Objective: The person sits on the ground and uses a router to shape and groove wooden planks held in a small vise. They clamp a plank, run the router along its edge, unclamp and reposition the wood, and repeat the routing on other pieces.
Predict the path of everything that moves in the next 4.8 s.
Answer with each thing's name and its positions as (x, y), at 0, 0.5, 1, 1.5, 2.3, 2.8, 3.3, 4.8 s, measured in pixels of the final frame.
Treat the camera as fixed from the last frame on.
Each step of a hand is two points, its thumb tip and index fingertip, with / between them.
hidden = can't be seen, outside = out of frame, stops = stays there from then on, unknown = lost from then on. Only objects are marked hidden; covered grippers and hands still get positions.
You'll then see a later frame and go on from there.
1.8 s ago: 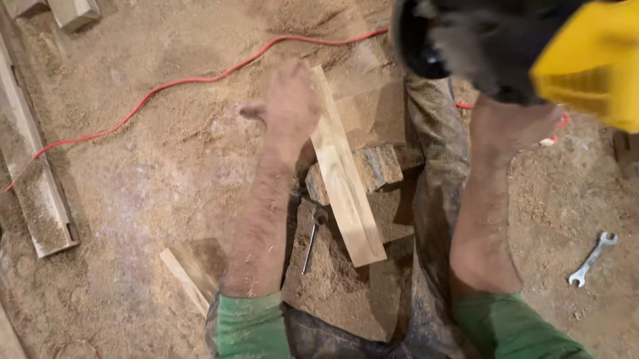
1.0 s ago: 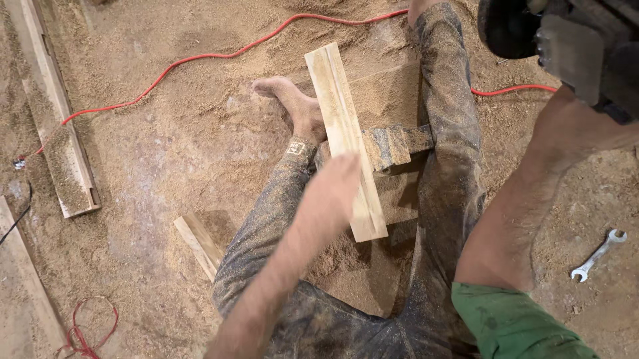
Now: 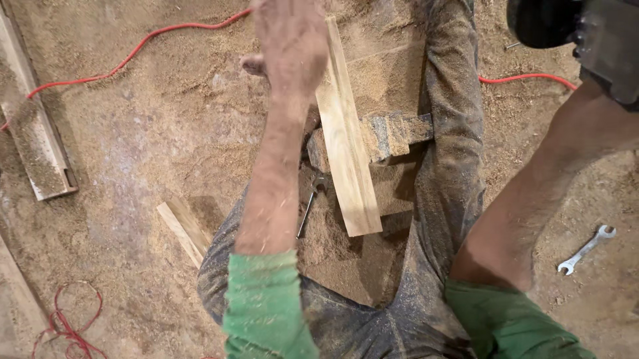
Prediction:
yellow and black plunge router: (599, 40) (603, 52) (586, 54) (477, 169) (356, 201) (350, 200) (347, 196) (374, 274)
right hand: (609, 66)/(616, 55) (617, 69)/(611, 76) (601, 67)/(603, 65) (496, 149)/(536, 127) (421, 187)/(435, 173) (417, 200)/(436, 173) (414, 194)/(435, 175) (440, 223)/(447, 222)

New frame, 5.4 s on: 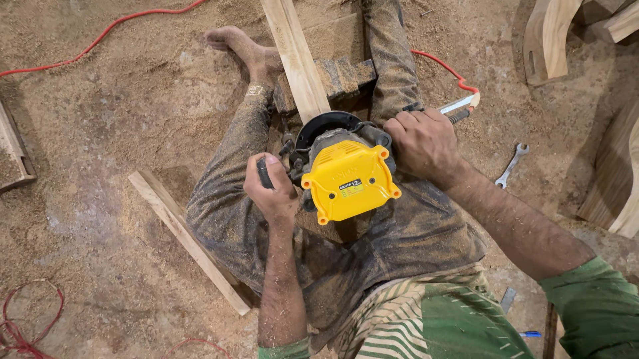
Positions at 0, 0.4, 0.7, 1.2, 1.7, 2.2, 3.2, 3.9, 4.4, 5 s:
yellow and black plunge router: (344, 170) (350, 180) (453, 53) (515, 53) (523, 81) (528, 85) (530, 79) stops
curved wooden plank: (302, 70) (302, 70) (302, 70) (302, 70) (302, 70) (301, 72) (273, 91) outside (347, 27) (345, 74)
small vise on wooden base: (339, 80) (339, 80) (339, 80) (339, 80) (339, 80) (339, 80) (278, 29) outside (298, 30) (300, 80)
left hand: (271, 156)/(277, 161) (270, 159)/(277, 161) (269, 67)/(246, 37) (326, 159)/(319, 125) (347, 156)/(322, 130) (318, 60)/(291, 43) (232, 36)/(228, 49) (298, 70)/(309, 88) (360, 113)/(364, 126) (349, 136)/(341, 129)
right hand: (389, 136)/(394, 131) (384, 142)/(394, 131) (442, 78)/(464, 58) (499, 105)/(494, 98) (521, 125)/(484, 113) (495, 131)/(485, 125) (307, 148)/(306, 111) (317, 17)/outside (352, 62)/(367, 25) (345, 86)/(351, 57)

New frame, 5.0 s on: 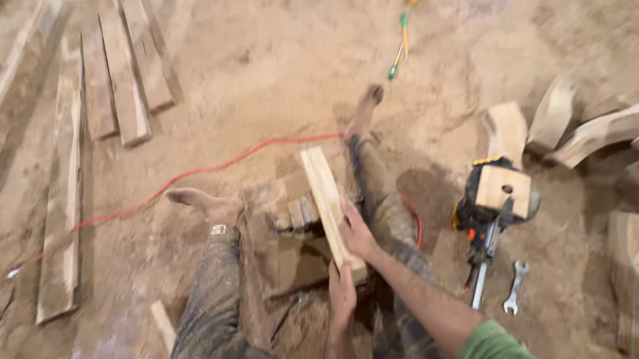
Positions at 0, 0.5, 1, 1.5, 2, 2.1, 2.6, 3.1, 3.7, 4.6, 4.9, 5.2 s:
yellow and black plunge router: (494, 204) (494, 204) (494, 204) (494, 204) (498, 205) (496, 202) (498, 205) (506, 193) (345, 210) (340, 204) (339, 205) (342, 213)
curved wooden plank: (332, 211) (333, 211) (335, 212) (333, 217) (330, 215) (330, 215) (332, 208) (306, 176) stops
left hand: (344, 260)/(339, 253) (347, 253)/(333, 243) (349, 257)/(333, 244) (346, 259)/(329, 248) (343, 261)/(328, 245) (343, 262)/(329, 246) (350, 277)/(340, 266) (344, 218)/(324, 181) (299, 230)/(296, 225) (289, 212)/(284, 210) (291, 218)/(287, 217) (292, 223)/(289, 221)
right hand: (337, 218)/(340, 195) (339, 217)/(357, 204) (344, 216)/(362, 199) (525, 270)/(524, 267) (479, 240)/(467, 236) (481, 238)/(466, 232) (490, 232)/(479, 235) (489, 245)/(490, 231) (404, 214)/(398, 205) (400, 203)/(400, 198) (397, 205)/(401, 201) (391, 215)/(408, 214)

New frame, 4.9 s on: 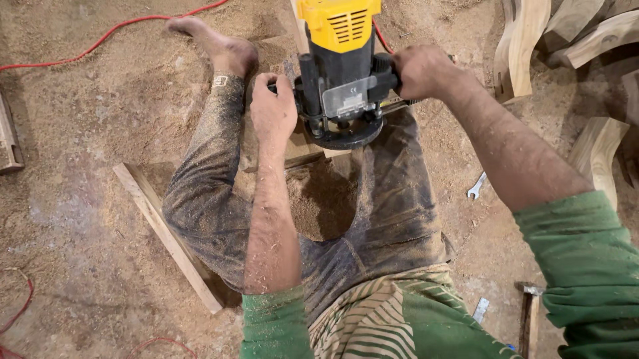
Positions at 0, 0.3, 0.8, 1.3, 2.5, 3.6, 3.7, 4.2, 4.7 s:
yellow and black plunge router: (339, 65) (344, 73) (342, 73) (341, 74) (346, 82) (344, 84) (343, 82) (341, 75) (344, 70)
left hand: (282, 77)/(276, 77) (283, 81)/(279, 81) (280, 85)/(279, 89) (279, 85)/(278, 87) (280, 95)/(280, 98) (276, 91)/(275, 91) (275, 89)/(275, 89) (273, 80)/(274, 80) (273, 73)/(274, 72)
right hand: (397, 83)/(401, 79) (390, 93)/(407, 93) (377, 100)/(407, 96) (389, 101)/(409, 95) (393, 112)/(389, 91) (396, 106)/(392, 93) (386, 109)/(391, 91) (384, 101)/(388, 88) (380, 94)/(388, 81)

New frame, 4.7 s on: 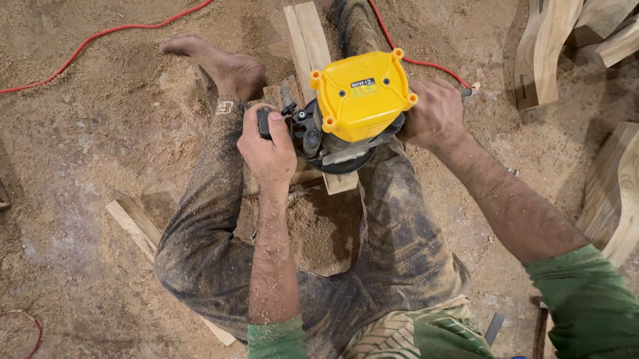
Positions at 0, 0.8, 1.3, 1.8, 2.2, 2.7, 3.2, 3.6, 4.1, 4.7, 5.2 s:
yellow and black plunge router: (354, 108) (358, 108) (358, 107) (358, 97) (357, 88) (353, 71) (347, 52) (342, 40) (335, 22) (327, 15) (322, 6)
left hand: (272, 112)/(272, 108) (272, 99)/(271, 92) (272, 94)/(269, 85) (269, 84)/(265, 75) (266, 74)/(262, 65) (259, 65)/(258, 53) (255, 48)/(255, 42) (252, 33)/(254, 31) (245, 16)/(249, 18) (239, 3)/outside outside
right hand: (391, 114)/(400, 101) (395, 101)/(404, 86) (401, 86)/(410, 86) (401, 72)/(410, 73) (399, 62)/(408, 67) (384, 55)/(403, 62) (371, 53)/(402, 53) (374, 44)/(396, 38) (381, 25)/(396, 27) (373, 11)/(385, 8) outside

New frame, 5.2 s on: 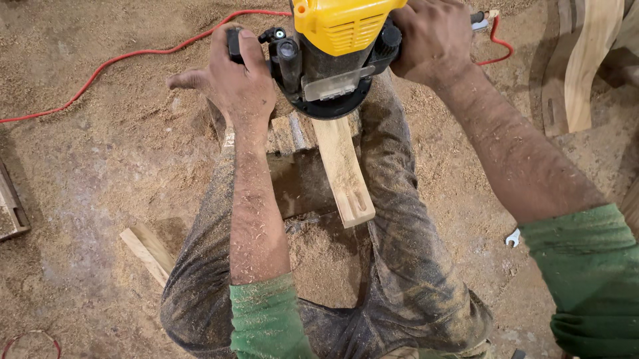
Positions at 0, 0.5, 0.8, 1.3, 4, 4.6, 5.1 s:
yellow and black plunge router: (334, 42) (330, 33) (324, 30) (322, 24) (474, 10) (599, 127) (609, 147)
left hand: (245, 32)/(240, 26) (237, 17)/(242, 14) (234, 7)/(243, 11) outside/(240, 6) unknown
right hand: (395, 30)/(398, 21) (382, 30)/(393, 3) (385, 26)/outside unknown

